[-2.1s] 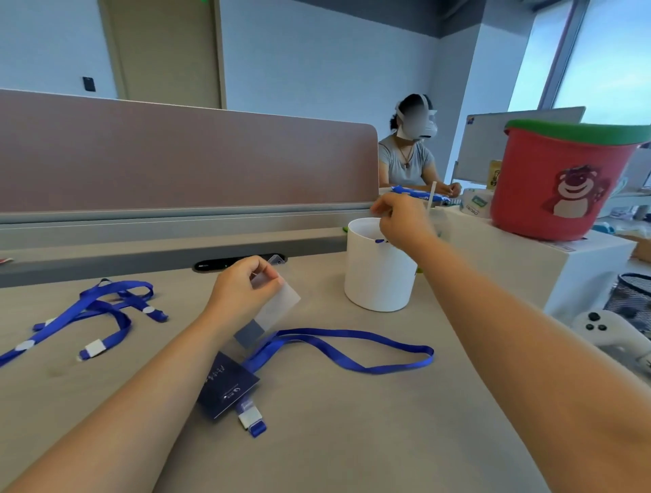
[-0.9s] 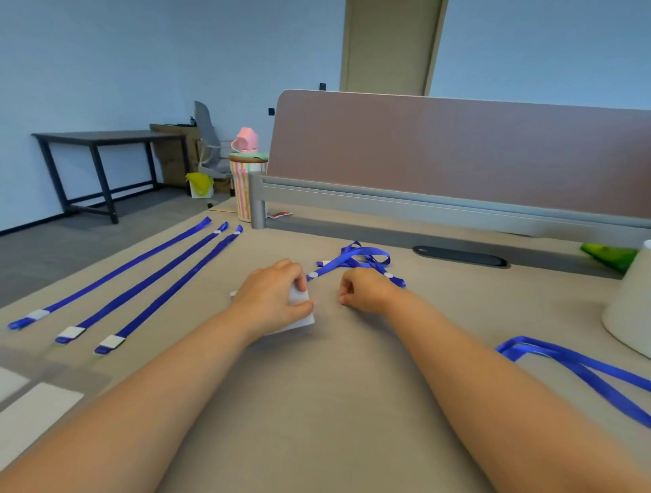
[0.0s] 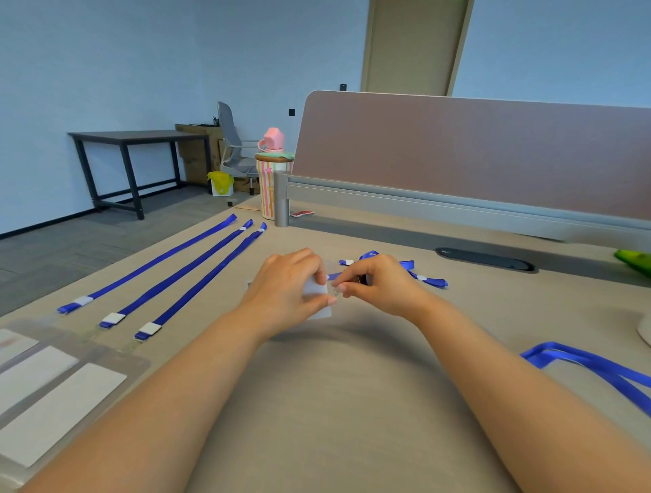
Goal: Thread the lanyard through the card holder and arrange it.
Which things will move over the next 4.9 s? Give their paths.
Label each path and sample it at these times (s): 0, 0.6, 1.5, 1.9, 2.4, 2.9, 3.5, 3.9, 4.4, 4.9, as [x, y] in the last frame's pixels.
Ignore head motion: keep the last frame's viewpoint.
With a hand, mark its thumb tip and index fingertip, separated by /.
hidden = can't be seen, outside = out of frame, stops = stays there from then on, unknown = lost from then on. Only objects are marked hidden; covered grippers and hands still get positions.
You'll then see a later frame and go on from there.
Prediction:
clear holder with white and grey-blue card: [312, 293] [309, 302] [301, 278] [298, 283] [304, 280] [276, 304] [261, 299] [114, 323] [141, 365] [149, 387]
blue lanyard with white clasp: [371, 257] [375, 260] [407, 268] [406, 267] [407, 268] [357, 262] [396, 205] [314, 215] [260, 229] [265, 238]
left hand: [340, 294]/[327, 280] [334, 288]/[319, 282] [335, 284]/[321, 280] [330, 286]/[326, 281] [328, 281]/[326, 281] [317, 265]/[319, 268] [315, 229]/[312, 251] [181, 254]/[178, 270] [182, 283]/[171, 301] [198, 308]/[188, 321]
right hand: [337, 285]/[332, 285] [339, 291]/[334, 284] [332, 287]/[333, 278] [331, 286]/[341, 269] [330, 281]/[342, 262] [344, 282]/[343, 273] [395, 171]/[379, 165] [301, 190]/[291, 190] [278, 215]/[265, 214] [281, 215]/[267, 212]

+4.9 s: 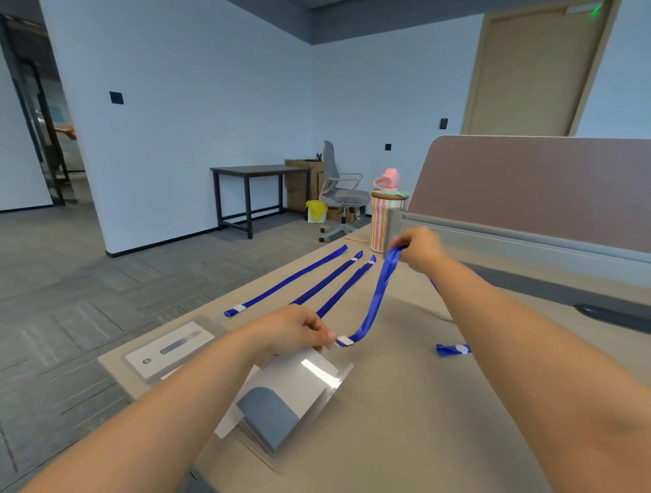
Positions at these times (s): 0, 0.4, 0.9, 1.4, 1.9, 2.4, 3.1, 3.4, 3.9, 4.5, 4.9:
clear holder with white and grey-blue card: [288, 394] [297, 382] [293, 404] [282, 417] [277, 416] [270, 433] [270, 433] [270, 433] [270, 433] [270, 433] [277, 428]
blue lanyard with white clasp: [387, 272] [385, 264] [388, 299] [379, 314] [369, 314] [371, 308] [373, 310] [365, 315] [361, 316] [357, 319] [362, 315]
left hand: [341, 333]/[332, 343] [344, 324]/[336, 330] [344, 360]/[337, 349] [328, 382]/[317, 364] [324, 370]/[326, 352] [342, 332]/[354, 321] [365, 325]/[372, 322] [369, 316]/[371, 305] [372, 315]/[373, 304] [350, 309]/[357, 302] [316, 391]/[322, 380]
right hand: [406, 253]/[391, 249] [420, 236]/[397, 226] [355, 316]/[351, 303] [341, 336]/[364, 332] [340, 335]/[354, 323] [388, 302]/[367, 280] [394, 295]/[386, 291] [378, 291]/[377, 290] [372, 290]/[379, 280] [362, 289]/[363, 280] [335, 343]/[348, 335]

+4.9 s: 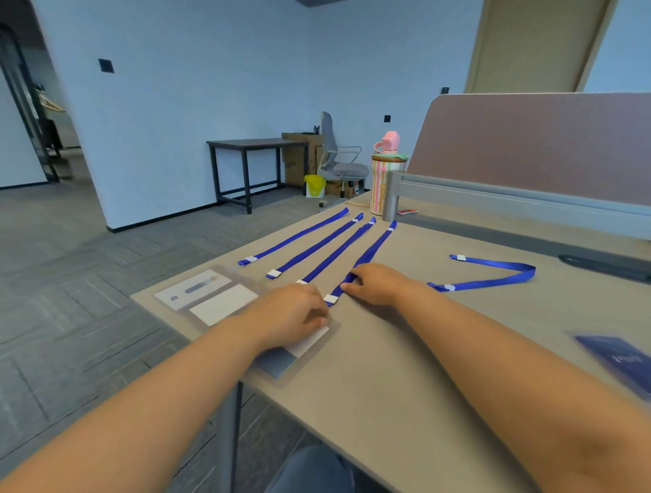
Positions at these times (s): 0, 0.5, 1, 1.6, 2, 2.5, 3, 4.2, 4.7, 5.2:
clear holder with white and grey-blue card: [292, 352] [303, 355] [321, 346] [349, 333] stops
blue lanyard with white clasp: [364, 260] [363, 263] [380, 265] stops
clear holder with navy card: [620, 361] [620, 361] [620, 361] [611, 361] [606, 356] [571, 312] [574, 310] [597, 339] [610, 320] [609, 316]
left hand: [326, 317]/[330, 311] [322, 315]/[328, 302] [384, 296]/[387, 289] [619, 379]/[640, 349] [609, 348]/[636, 342] [566, 308]/[615, 292] [638, 303]/[620, 282] outside outside outside
right hand: [340, 284]/[352, 280] [336, 286]/[352, 274] [407, 273]/[402, 273] outside outside/[650, 357] outside outside outside outside outside

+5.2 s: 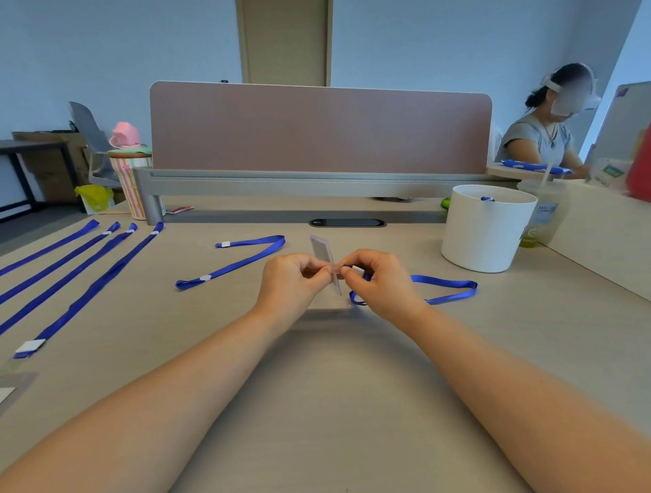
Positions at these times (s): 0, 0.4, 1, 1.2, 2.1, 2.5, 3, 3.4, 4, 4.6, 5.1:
clear holder with navy card: [324, 260] [322, 260] [313, 273] [306, 274] [294, 332] [278, 318] [309, 290] [331, 274] [392, 244] [365, 239] [180, 272]
blue looped lanyard: [427, 289] [426, 289] [427, 288] [428, 288] [372, 286] [360, 274] [358, 262] [426, 238] [477, 161] hidden hidden
left hand: [331, 265]/[336, 267] [324, 264]/[332, 268] [325, 279]/[335, 232] [325, 276]/[315, 260] [343, 293]/[333, 294] [334, 278]/[335, 281] [352, 243]/[352, 249] [384, 242]/[384, 242] [403, 189]/[393, 215] [378, 182]/[368, 215] [190, 220]/[182, 243]
right hand: [342, 267]/[335, 271] [344, 267]/[337, 272] [346, 272]/[338, 281] [347, 265]/[343, 272] [431, 207]/[421, 207] [369, 260]/[371, 218] [353, 294]/[357, 294] [427, 229]/[428, 247] [497, 147]/[493, 160] [421, 182]/[419, 189] [261, 241]/[261, 247]

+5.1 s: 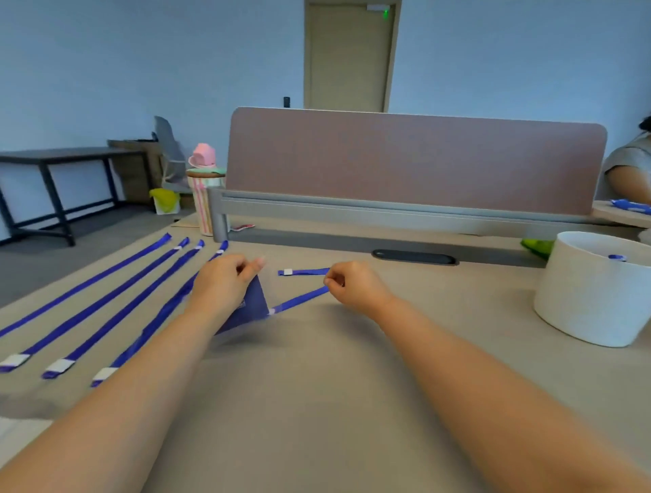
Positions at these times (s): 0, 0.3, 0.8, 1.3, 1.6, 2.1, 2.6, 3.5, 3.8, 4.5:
clear holder with navy card: [247, 307] [222, 297] [216, 303] [294, 309] [334, 325] [330, 315] [333, 318] [335, 322] [332, 321] [331, 314]
blue lanyard with white clasp and round snap: [310, 294] [335, 277] [335, 284] [371, 327] [417, 353] [416, 358] [414, 359] [411, 361] stops
left hand: [263, 254]/[252, 275] [223, 253]/[217, 263] [241, 263]/[235, 266] [309, 287]/[312, 286] [353, 304]/[360, 294] [357, 334]/[352, 277] [359, 334]/[356, 285] [358, 324]/[355, 282] [354, 321]/[354, 281] [360, 325]/[338, 312]
right hand: [329, 279]/[328, 284] [291, 270]/[284, 266] [276, 283]/[283, 281] [364, 298]/[353, 301] [395, 308]/[382, 316] [365, 311]/[366, 320] [363, 316]/[360, 322] [374, 317]/[365, 320] [369, 318]/[361, 320] [360, 322]/[357, 319]

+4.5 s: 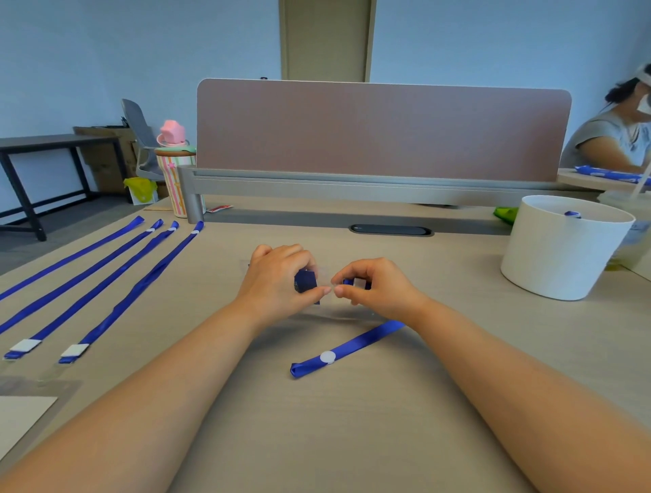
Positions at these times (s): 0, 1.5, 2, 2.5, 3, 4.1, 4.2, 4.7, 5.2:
clear holder with navy card: [303, 281] [305, 283] [279, 291] [164, 325] [100, 354] [75, 446] [79, 439] [84, 445] [73, 460]
blue lanyard with white clasp and round snap: [387, 328] [381, 333] [390, 328] [322, 309] [179, 226] [187, 284] [188, 283] [185, 279] [191, 274]
left hand: [332, 289]/[310, 279] [326, 275]/[327, 280] [319, 264]/[312, 269] [217, 263]/[216, 273] [136, 281]/[129, 288] [111, 372]/[98, 367] [115, 369]/[100, 364] [109, 384]/[107, 369] [167, 304]/[176, 295]
right hand: [333, 288]/[330, 285] [334, 281]/[330, 285] [339, 285]/[342, 269] [284, 254]/[285, 258] [207, 204]/[191, 204] [204, 286]/[200, 283] [207, 286]/[200, 282] [201, 282]/[188, 273] [198, 271]/[199, 267]

